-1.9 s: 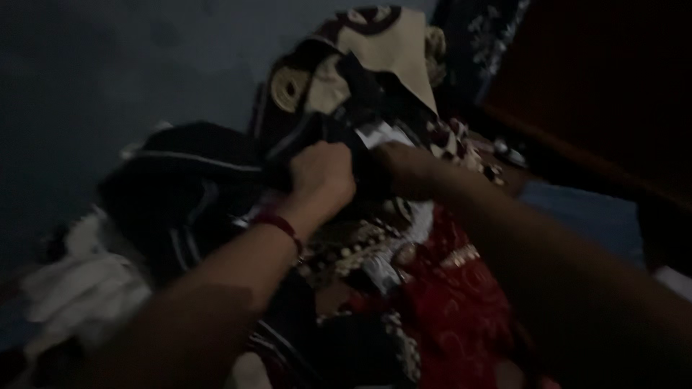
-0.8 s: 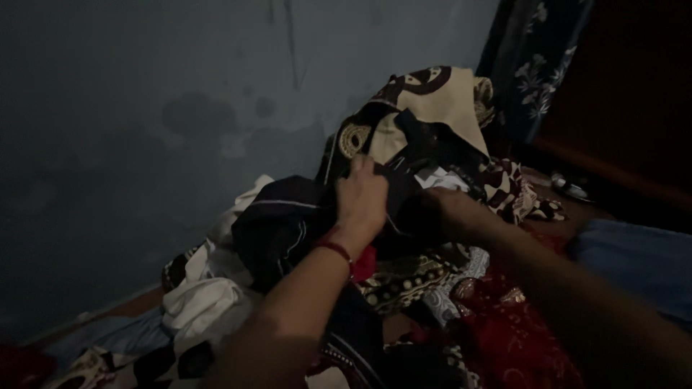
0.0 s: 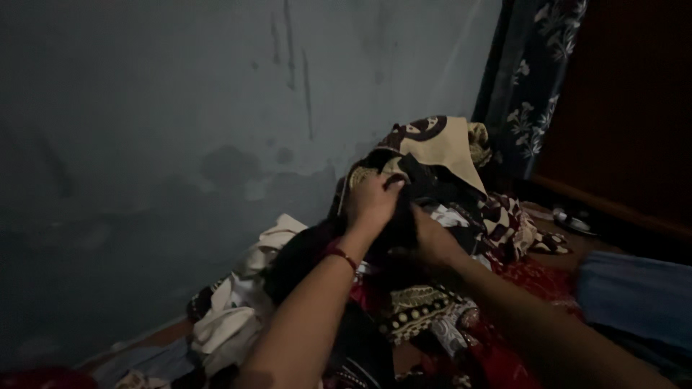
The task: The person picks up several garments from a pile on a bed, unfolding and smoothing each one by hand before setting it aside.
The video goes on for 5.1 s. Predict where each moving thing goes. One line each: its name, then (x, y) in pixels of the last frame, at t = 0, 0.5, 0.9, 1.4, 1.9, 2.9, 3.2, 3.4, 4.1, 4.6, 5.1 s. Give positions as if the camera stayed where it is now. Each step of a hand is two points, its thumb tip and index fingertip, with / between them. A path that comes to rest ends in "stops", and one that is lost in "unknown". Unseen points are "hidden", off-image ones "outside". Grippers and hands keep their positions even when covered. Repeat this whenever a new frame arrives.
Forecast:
black trousers: (391, 238) (392, 216) (422, 250) (402, 264) (397, 255) (563, 216) (537, 220) (509, 234) (496, 250) (493, 249) (492, 246)
left hand: (402, 181)/(395, 181) (357, 114)/(339, 129) (449, 200)/(418, 161) (403, 167)/(397, 179) (510, 252)/(482, 258) (495, 262)/(499, 255) (428, 214)/(433, 212) (396, 173)/(401, 174) (398, 137)/(391, 141) (493, 72)/(480, 94) (472, 57)/(476, 61)
right hand: (395, 252)/(404, 202) (472, 203)/(471, 196) (443, 167)/(438, 154) (448, 198)/(442, 229) (477, 189)/(471, 197) (557, 153)/(535, 153) (625, 114)/(591, 109) (604, 143)/(597, 118) (588, 157)/(572, 159) (496, 91)/(497, 88) (504, 65)/(490, 82)

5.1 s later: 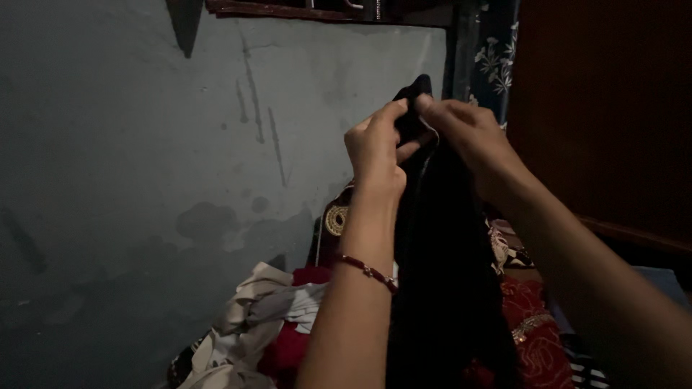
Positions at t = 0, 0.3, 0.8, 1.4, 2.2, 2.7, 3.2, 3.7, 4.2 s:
black trousers: (446, 265) (441, 257) (472, 172) (470, 112) (388, 137) (397, 186) (400, 208) (382, 263) (393, 252)
left hand: (400, 105)/(406, 107) (416, 123)/(413, 111) (473, 192)/(443, 150) (479, 146)/(461, 162) (271, 155)/(265, 157) (244, 191)/(239, 193) (242, 210)/(241, 197) (307, 277)/(309, 275) (304, 293)/(291, 252)
right hand: (424, 111)/(419, 123) (440, 106)/(436, 105) (542, 20)/(537, 18) outside (631, 33)/(602, 52) (605, 121)/(593, 137) (540, 179)/(548, 195) (391, 264)/(396, 241) (333, 246)/(321, 231)

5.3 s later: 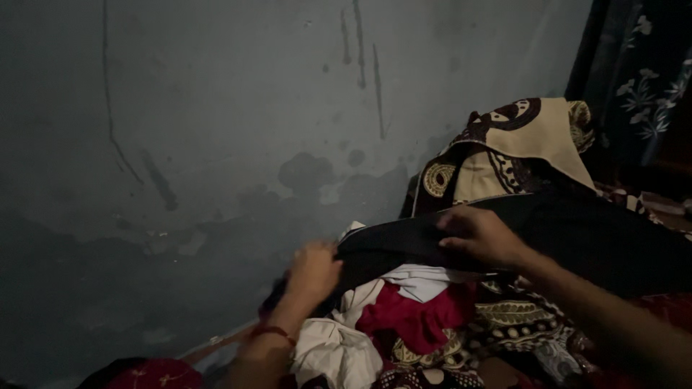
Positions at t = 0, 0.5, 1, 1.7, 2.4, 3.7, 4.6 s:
black trousers: (514, 229) (471, 241) (509, 236) (489, 240) (471, 242) (460, 246) (442, 255)
left hand: (340, 263)/(332, 253) (353, 220)/(355, 215) (405, 259)/(387, 245) (331, 271)/(333, 269) (350, 277)/(358, 244) (158, 359)/(155, 356) (279, 253)/(279, 250)
right hand: (441, 248)/(439, 225) (472, 220)/(471, 215) (447, 233)/(446, 223) (419, 241)/(418, 229) (380, 273)/(382, 254) (376, 292)/(371, 288) (427, 227)/(410, 201)

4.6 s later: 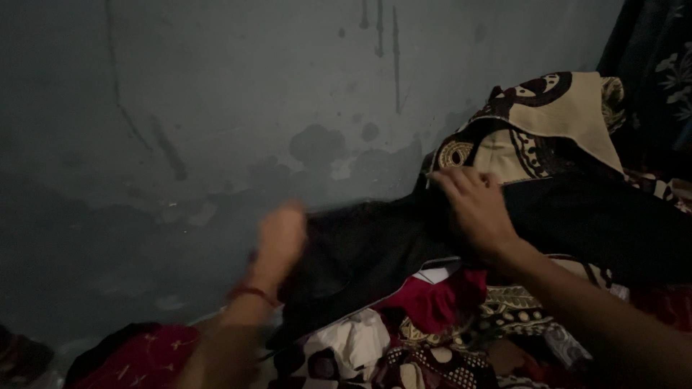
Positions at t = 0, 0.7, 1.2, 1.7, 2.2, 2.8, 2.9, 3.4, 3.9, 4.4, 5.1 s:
black trousers: (465, 232) (464, 218) (490, 221) (492, 223) (490, 222) (547, 214) (564, 214) (571, 185) (497, 175) (486, 222) (481, 213)
left hand: (296, 222)/(296, 220) (256, 222)/(249, 218) (328, 331)/(308, 308) (292, 300)/(289, 300) (227, 225)/(204, 210) (469, 177)/(468, 139) (502, 200)/(505, 181) (507, 218)/(484, 203) (389, 179)/(379, 176) (356, 241)/(352, 243) (345, 174)/(353, 170)
right hand: (452, 203)/(436, 174) (498, 189)/(485, 174) (449, 242)/(430, 217) (394, 295)/(373, 253) (402, 259)/(408, 230) (478, 139)/(449, 153) (506, 142)/(472, 157) (686, 108)/(625, 118) (591, 141)/(565, 155) (510, 224)/(560, 204) (523, 195)/(526, 194)

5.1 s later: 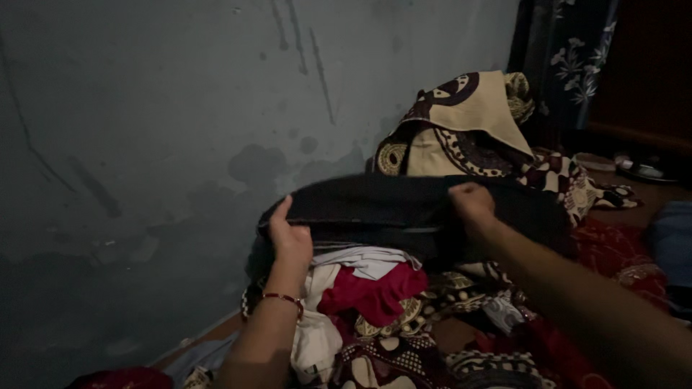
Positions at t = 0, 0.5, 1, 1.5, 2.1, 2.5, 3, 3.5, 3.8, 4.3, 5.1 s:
black trousers: (416, 216) (438, 217) (466, 218) (475, 215) (476, 214) (484, 210) (645, 190) outside outside outside outside
left hand: (283, 199)/(291, 193) (383, 136)/(400, 143) (524, 267)/(502, 261) (450, 218)/(431, 198) (440, 234)/(402, 230) (446, 221)/(433, 220) (585, 175)/(529, 178) outside outside outside outside
right hand: (451, 193)/(454, 191) (501, 151)/(473, 163) (518, 210)/(521, 219) (532, 221)/(547, 223) (526, 216)/(539, 237) (542, 202)/(558, 211) outside outside outside outside outside

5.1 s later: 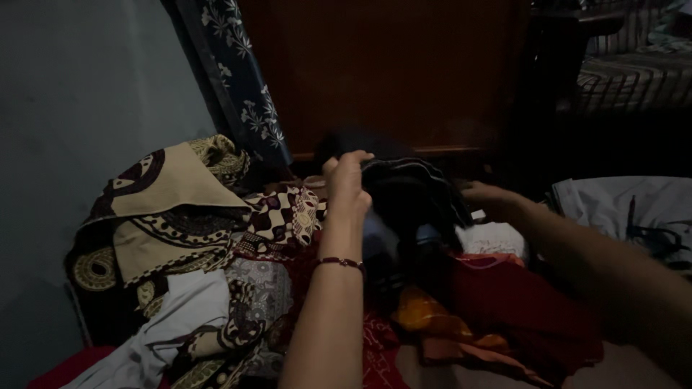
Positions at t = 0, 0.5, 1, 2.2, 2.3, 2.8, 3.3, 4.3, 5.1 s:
black trousers: (405, 194) (416, 205) (390, 176) (561, 158) (608, 178) (655, 262) (593, 274) hidden hidden
pale grey-white garment: (162, 330) (162, 330) (162, 330) (162, 330) (162, 330) (162, 330) (162, 330) outside outside
left hand: (369, 157)/(340, 160) (383, 144)/(364, 132) (352, 129)/(349, 126) (479, 128)/(457, 127) (548, 144)/(518, 135) (557, 239)/(534, 226) (415, 215)/(413, 207) (112, 336)/(110, 338) (142, 380)/(139, 370)
right hand: (447, 193)/(457, 192) (414, 226)/(412, 233) (424, 185)/(416, 190) (586, 137)/(580, 124) (610, 139)/(605, 127) (566, 194)/(578, 176) (435, 232)/(443, 196) (210, 303)/(197, 292) (185, 351)/(172, 336)

